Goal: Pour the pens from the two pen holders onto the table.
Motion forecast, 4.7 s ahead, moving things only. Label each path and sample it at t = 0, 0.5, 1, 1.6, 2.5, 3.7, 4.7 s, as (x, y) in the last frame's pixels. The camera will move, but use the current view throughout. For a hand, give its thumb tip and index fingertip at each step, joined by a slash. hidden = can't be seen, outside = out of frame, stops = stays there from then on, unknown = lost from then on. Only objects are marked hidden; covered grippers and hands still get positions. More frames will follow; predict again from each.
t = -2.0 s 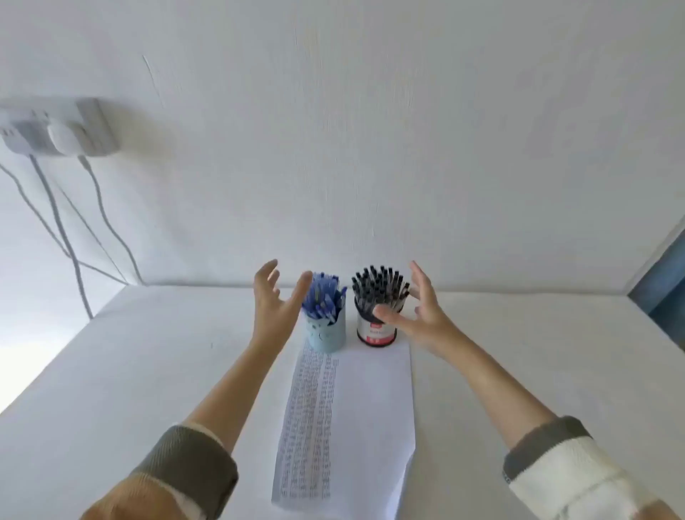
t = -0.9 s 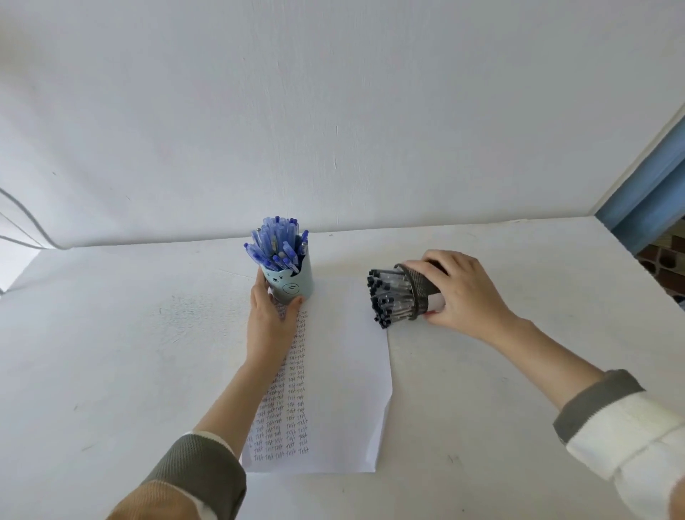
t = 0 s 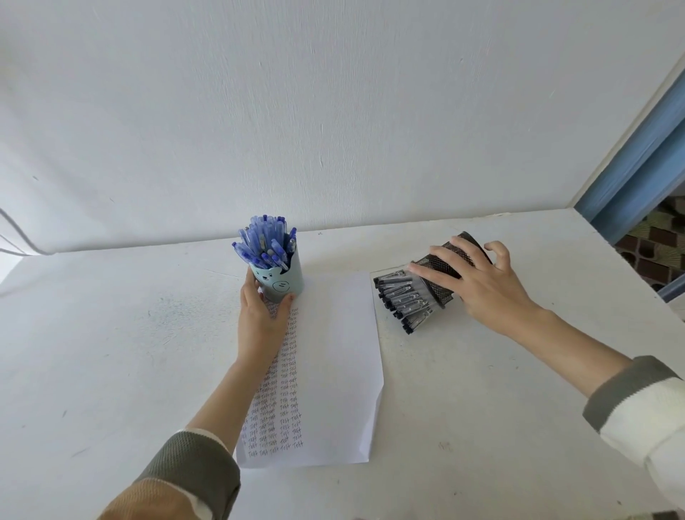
light blue bear pen holder: (278, 278) (278, 278) (279, 278) (279, 279) (139, 314) (79, 325) (279, 232)
black mesh pen holder: (449, 268) (469, 280) (475, 277) (464, 280) (383, 252) (306, 285) (336, 237)
bunch of blue pens: (267, 243) (266, 243) (265, 244) (266, 244) (168, 301) (185, 344) (165, 342)
bunch of black pens: (407, 299) (417, 300) (424, 314) (404, 317) stops
left hand: (290, 296)/(254, 265) (291, 295)/(253, 265) (290, 296)/(255, 266) (302, 292)/(255, 261) (143, 343)/(124, 287) (46, 358)/(95, 308) (298, 256)/(259, 225)
right hand: (481, 288)/(418, 263) (489, 311)/(439, 269) (512, 294)/(441, 272) (500, 312)/(448, 272) (382, 285)/(392, 224) (286, 311)/(315, 260) (314, 246)/(359, 211)

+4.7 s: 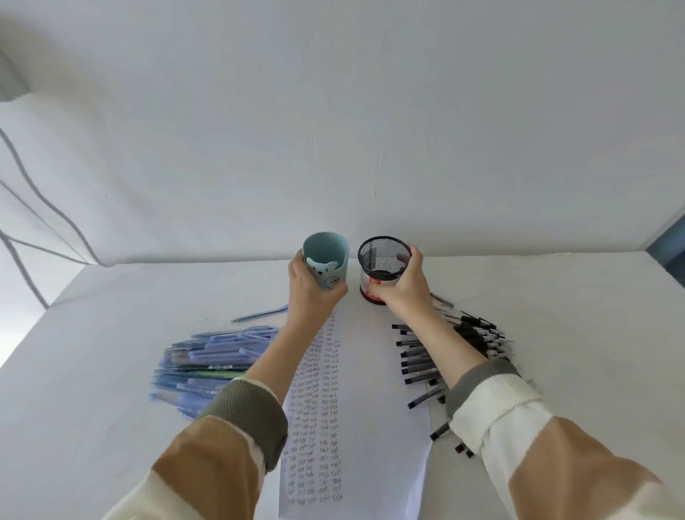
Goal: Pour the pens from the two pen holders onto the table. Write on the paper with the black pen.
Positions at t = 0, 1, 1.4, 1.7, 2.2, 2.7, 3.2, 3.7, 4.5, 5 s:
bunch of blue pens: (209, 367) (216, 376) (212, 372) (208, 375) (194, 386) stops
sheet of paper with writing: (356, 413) (356, 413) (356, 413) (356, 413) (356, 413) (356, 413) (356, 413) (356, 413) (363, 422) (372, 450)
black pen: hidden hidden hidden hidden hidden hidden hidden (432, 398) (410, 347) (358, 309)
left hand: (343, 286)/(307, 252) (237, 331)/(244, 308) (283, 403)/(277, 402) (264, 403)/(260, 401) (225, 350)/(234, 341) (333, 378)/(338, 335) (297, 390)/(298, 342) (279, 392)/(290, 358) (304, 452)/(320, 400) (320, 498)/(323, 423)
right hand: (362, 278)/(409, 244) (313, 361)/(314, 328) (325, 346)/(320, 321) (324, 349)/(319, 323) (313, 364)/(314, 333) (366, 411)/(360, 377) (396, 448)/(387, 407) (422, 401)/(414, 385) (369, 338)/(368, 310) (345, 299)/(315, 326)

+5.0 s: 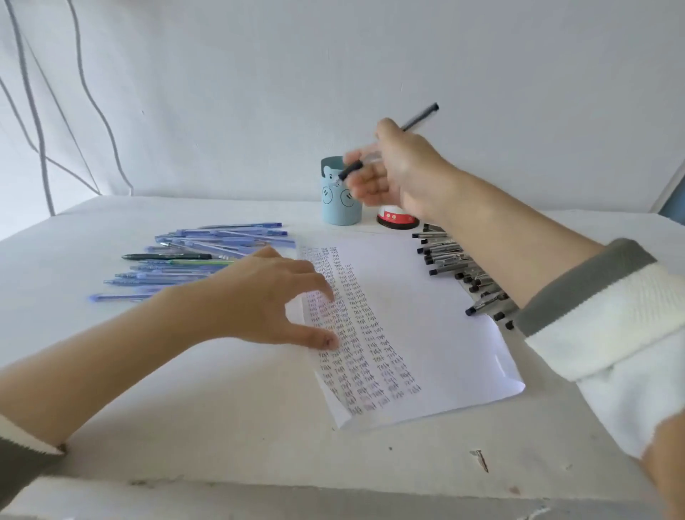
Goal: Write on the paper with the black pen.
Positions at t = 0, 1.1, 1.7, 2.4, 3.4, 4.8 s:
sheet of paper with writing: (396, 327) (384, 350) (374, 325) (368, 319) stops
black pen: (390, 142) (336, 202) (319, 193) (314, 191) stops
left hand: (340, 339)/(341, 295) (338, 357)/(376, 302) (305, 294)/(311, 242) (314, 266)/(326, 235) (299, 252)/(316, 253) (304, 257)/(316, 253)
right hand: (377, 131)/(344, 165) (349, 230)/(351, 238) (326, 230)/(339, 238) (330, 231)/(338, 237) (322, 234)/(329, 241) (327, 234)/(335, 241)

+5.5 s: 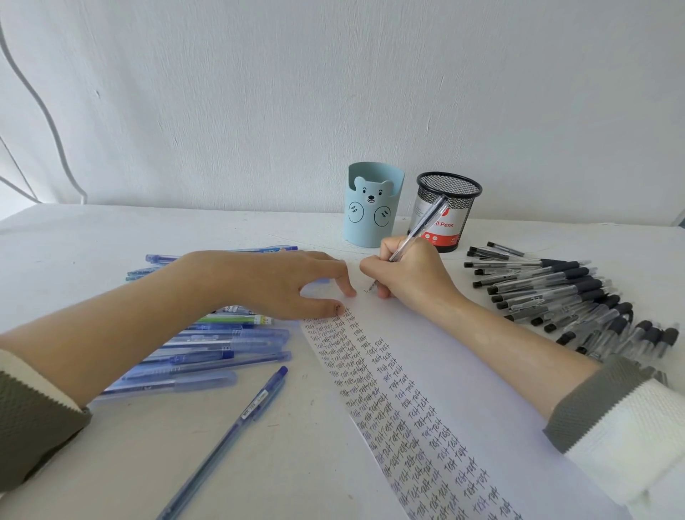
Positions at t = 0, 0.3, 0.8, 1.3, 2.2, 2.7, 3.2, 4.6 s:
black pen: (409, 242) (411, 241) (410, 241) (408, 216) (283, 209) (202, 236) (187, 233) (187, 233)
blue ballpoint pen: (224, 442) (224, 442) (224, 442) (224, 442) (224, 442) (224, 442) (215, 455) hidden
left hand: (345, 307)/(359, 292) (345, 307)/(360, 292) (342, 308)/(360, 292) (280, 240)/(277, 241) (218, 255)/(225, 254) (214, 276)/(231, 261) (282, 402)/(246, 370) (329, 307)/(333, 284)
right hand: (368, 265)/(386, 276) (371, 263)/(389, 273) (371, 265)/(388, 274) (399, 193)/(390, 197) (282, 206)/(269, 207) (222, 223)/(204, 238) (305, 211)/(277, 224) (469, 129)/(458, 138)

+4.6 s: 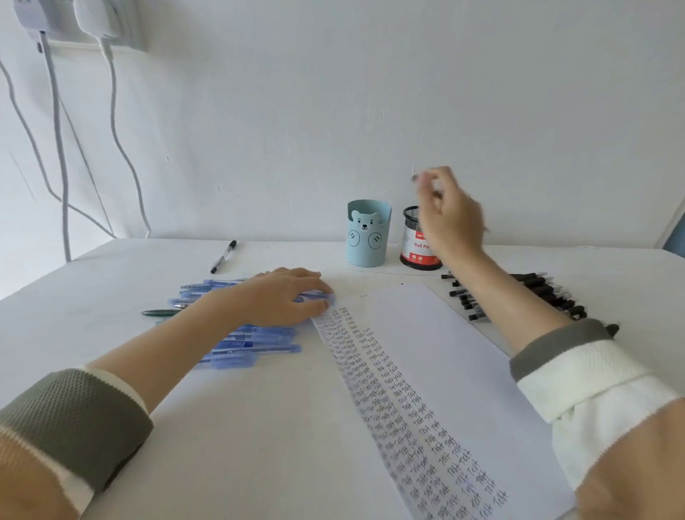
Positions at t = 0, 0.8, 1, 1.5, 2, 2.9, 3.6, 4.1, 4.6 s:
black pen: (444, 199) (397, 254) (395, 243) (395, 253) stops
left hand: (327, 303)/(334, 292) (316, 282)/(317, 285) (352, 297)/(352, 296) (358, 317)/(359, 303) stops
right hand: (425, 174)/(422, 180) (390, 219)/(359, 252) (393, 229)/(364, 246) (368, 269)/(379, 281) (367, 277)/(378, 282) (365, 279)/(377, 284) (366, 279)/(380, 283) stops

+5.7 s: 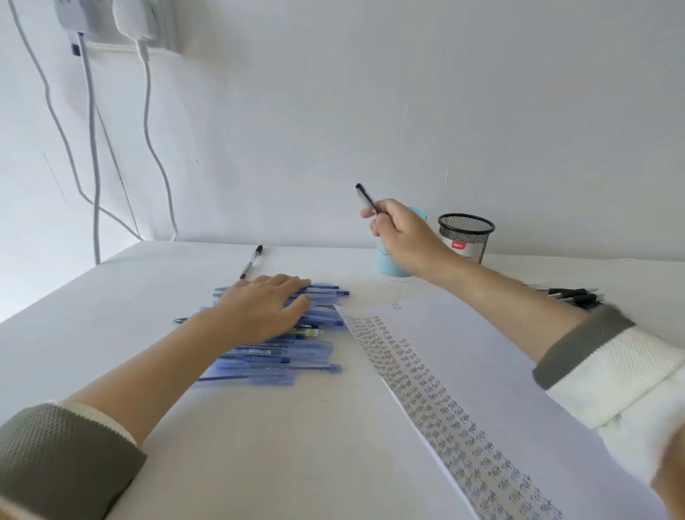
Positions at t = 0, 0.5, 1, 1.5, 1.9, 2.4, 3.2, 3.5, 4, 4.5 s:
sheet of paper with writing: (492, 405) (492, 405) (492, 405) (492, 405) (492, 405) (492, 405) (492, 405) (492, 405) (513, 422) (494, 420)
black pen: (375, 209) (298, 198) (272, 256) (257, 268) (261, 264) stops
black pen: hidden hidden hidden hidden hidden hidden (502, 279) (495, 229) (464, 216) (454, 238)
left hand: (310, 295)/(310, 279) (312, 297)/(309, 281) (312, 299)/(310, 280) (311, 300)/(309, 280) (313, 300)/(312, 280) (369, 303)/(363, 286) (362, 309)/(349, 287) (360, 315)/(350, 286) (372, 324)/(352, 287) (370, 329)/(352, 288)
right hand: (380, 214)/(361, 215) (302, 202)/(291, 201) (282, 259)/(262, 266) (266, 258)/(260, 262) (382, 252)/(372, 260) (514, 278)/(494, 267) (488, 278)/(497, 286) (484, 231)/(482, 228) (444, 189)/(446, 211) (470, 188)/(437, 213)

